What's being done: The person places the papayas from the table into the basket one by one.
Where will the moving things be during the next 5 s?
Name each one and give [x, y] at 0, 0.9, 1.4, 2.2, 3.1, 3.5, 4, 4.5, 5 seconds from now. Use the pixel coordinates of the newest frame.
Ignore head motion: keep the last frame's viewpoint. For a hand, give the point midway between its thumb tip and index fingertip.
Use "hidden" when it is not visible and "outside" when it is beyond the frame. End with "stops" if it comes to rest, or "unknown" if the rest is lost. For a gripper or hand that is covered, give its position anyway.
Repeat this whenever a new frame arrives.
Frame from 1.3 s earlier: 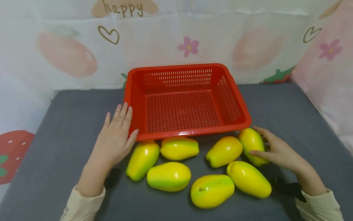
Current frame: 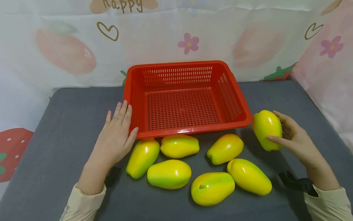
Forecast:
yellow-green papaya: [268, 130] [271, 126] [263, 117] [243, 108] [227, 98] [221, 98] [214, 105] [211, 110] [210, 111]
right hand: [261, 123] [266, 121] [259, 112] [239, 103] [223, 94] [216, 93] [208, 102] [204, 107] [203, 109]

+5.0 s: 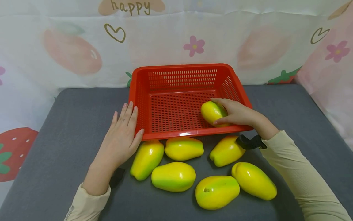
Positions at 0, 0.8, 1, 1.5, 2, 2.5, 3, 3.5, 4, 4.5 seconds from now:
yellow papaya: [254, 180] [254, 180] [254, 180] [254, 180] [254, 180] [254, 180] [253, 179] [252, 175] [247, 172] [247, 170]
right hand: [207, 111] [214, 109] [221, 110] [241, 126] [253, 144] [250, 160] [244, 169] [241, 170] [236, 166] [236, 164]

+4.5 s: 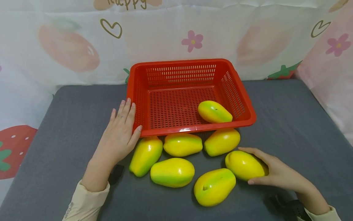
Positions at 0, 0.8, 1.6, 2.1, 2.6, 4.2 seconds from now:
yellow papaya: [246, 166] [252, 162] [260, 155] [264, 147] [259, 139] [231, 119]
right hand: [235, 160] [241, 156] [250, 149] [254, 144] [250, 137] [225, 117]

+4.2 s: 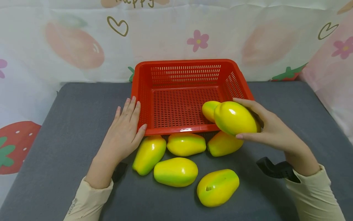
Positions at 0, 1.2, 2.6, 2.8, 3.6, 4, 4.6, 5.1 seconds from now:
yellow papaya: [236, 119] [217, 106] [195, 112] [194, 112] [195, 117] stops
right hand: [229, 118] [210, 104] [188, 111] [187, 111] [190, 113] [193, 111] [207, 123] [212, 156]

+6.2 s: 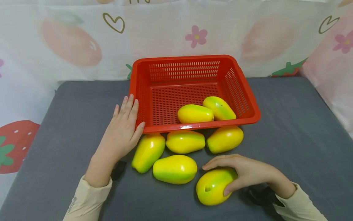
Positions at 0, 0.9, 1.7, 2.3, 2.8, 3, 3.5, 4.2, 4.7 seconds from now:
plump papaya with a green stripe: [216, 187] [215, 191] [214, 188] [218, 173] [212, 155] [208, 149] [196, 127] [179, 116] [171, 108]
right hand: [209, 175] [208, 183] [207, 182] [209, 167] [205, 151] [201, 145] [190, 127] [175, 114] [166, 107]

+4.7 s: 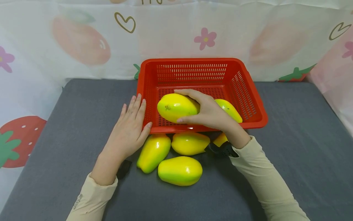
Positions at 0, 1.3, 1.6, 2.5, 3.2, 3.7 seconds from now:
plump papaya with a green stripe: [178, 108] [174, 117] [177, 117] stops
right hand: [173, 107] [167, 113] [168, 113] [181, 113] [212, 130] [232, 142]

